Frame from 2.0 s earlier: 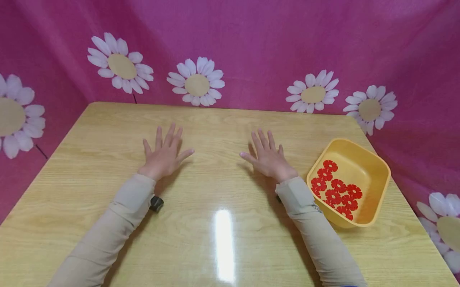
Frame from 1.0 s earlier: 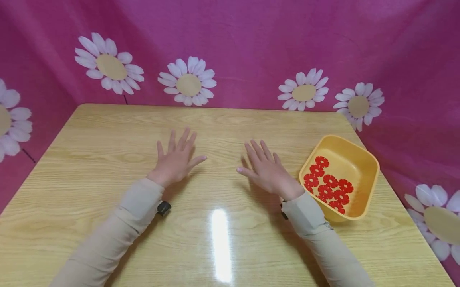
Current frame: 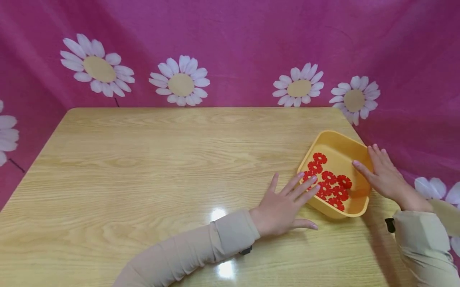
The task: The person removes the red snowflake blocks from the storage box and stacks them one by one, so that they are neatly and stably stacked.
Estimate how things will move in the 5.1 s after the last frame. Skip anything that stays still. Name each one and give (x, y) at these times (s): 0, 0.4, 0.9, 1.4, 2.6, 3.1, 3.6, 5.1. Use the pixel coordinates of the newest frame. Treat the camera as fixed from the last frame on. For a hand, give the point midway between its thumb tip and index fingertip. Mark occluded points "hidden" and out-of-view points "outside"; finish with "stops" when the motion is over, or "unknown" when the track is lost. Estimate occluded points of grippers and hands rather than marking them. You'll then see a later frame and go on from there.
yellow plastic storage box: (336, 175) (334, 174) (316, 171) (294, 165) (245, 156) (229, 154) (218, 152) (216, 151)
red snowflake block: (320, 159) (320, 159) (305, 155) (288, 151) (253, 148) (240, 147) (233, 147) (230, 146)
red snowflake block: (344, 183) (344, 183) (326, 180) (304, 177) (254, 173) (236, 170) (224, 169) (223, 168)
red snowflake block: (328, 178) (328, 178) (311, 174) (290, 170) (244, 163) (228, 161) (218, 159) (217, 159)
red snowflake block: (315, 167) (315, 167) (298, 163) (280, 158) (240, 150) (226, 148) (219, 146) (215, 146)
red snowflake block: (340, 193) (340, 193) (320, 189) (295, 185) (240, 176) (221, 172) (209, 169) (209, 168)
left hand: (317, 202) (315, 203) (292, 195) unknown
right hand: (357, 155) (360, 153) (346, 154) (328, 156) (286, 170) (269, 173) (258, 178) (235, 138)

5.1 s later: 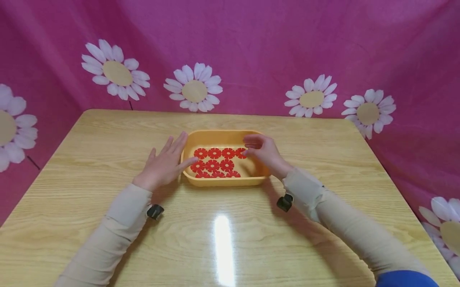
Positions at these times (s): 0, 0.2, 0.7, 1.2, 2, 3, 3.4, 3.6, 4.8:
red snowflake block: (241, 153) (241, 153) (240, 155) (239, 156) (243, 143) (288, 162) stops
right hand: (246, 145) (244, 149) (242, 153) (240, 155) (246, 143) (288, 159) (289, 162) (289, 162) (237, 167)

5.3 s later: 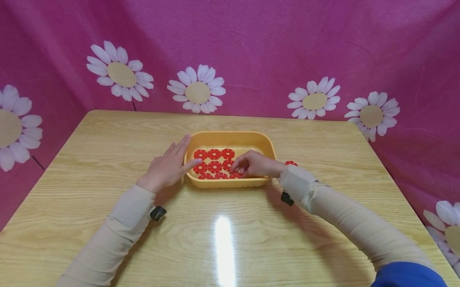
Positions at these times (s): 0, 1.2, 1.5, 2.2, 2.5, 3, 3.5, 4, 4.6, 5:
red snowflake block: (236, 175) (234, 175) (234, 175) (263, 153) (287, 150) (294, 164) stops
right hand: (237, 173) (237, 174) (236, 173) (264, 152) (286, 150) (295, 161) (293, 162) (294, 158) (271, 144) (242, 151)

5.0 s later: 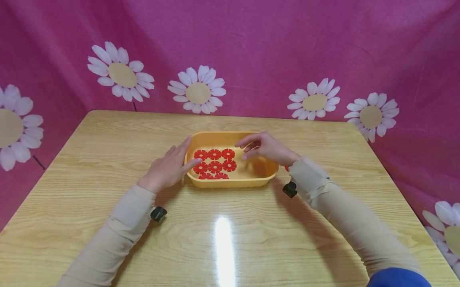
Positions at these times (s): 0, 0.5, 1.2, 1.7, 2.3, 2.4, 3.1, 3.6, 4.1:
red snowflake block: (229, 165) (229, 165) (229, 167) (231, 167) (238, 161) (242, 159) (291, 136) (294, 160) (294, 164)
right hand: (242, 152) (230, 164) (231, 167) (232, 166) (239, 159) (242, 157) (288, 137) (293, 157) (292, 161)

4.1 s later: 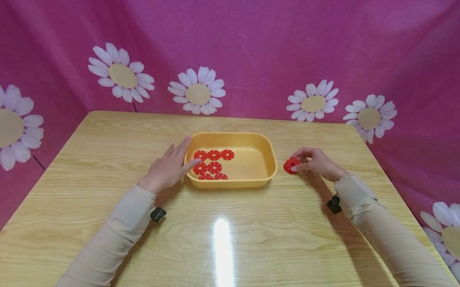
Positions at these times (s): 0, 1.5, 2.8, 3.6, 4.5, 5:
red snowflake block: (227, 155) (227, 155) (227, 156) (225, 156) (275, 142) (295, 162)
right hand: (291, 162) (243, 144) (231, 158) (230, 157) (278, 142) (297, 159)

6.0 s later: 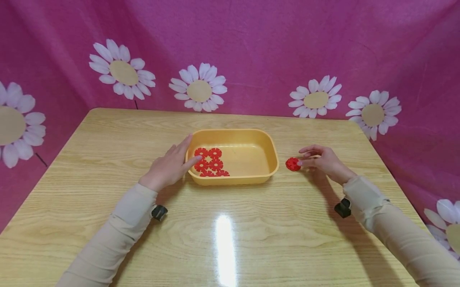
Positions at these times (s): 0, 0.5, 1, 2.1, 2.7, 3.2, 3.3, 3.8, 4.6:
red snowflake block: (222, 174) (222, 174) (222, 174) (222, 172) (223, 171) (227, 169) (230, 166) (253, 149) (295, 152)
right hand: (299, 156) (286, 143) (253, 146) (225, 171) (226, 171) (228, 168) (230, 165) (253, 149) (293, 150)

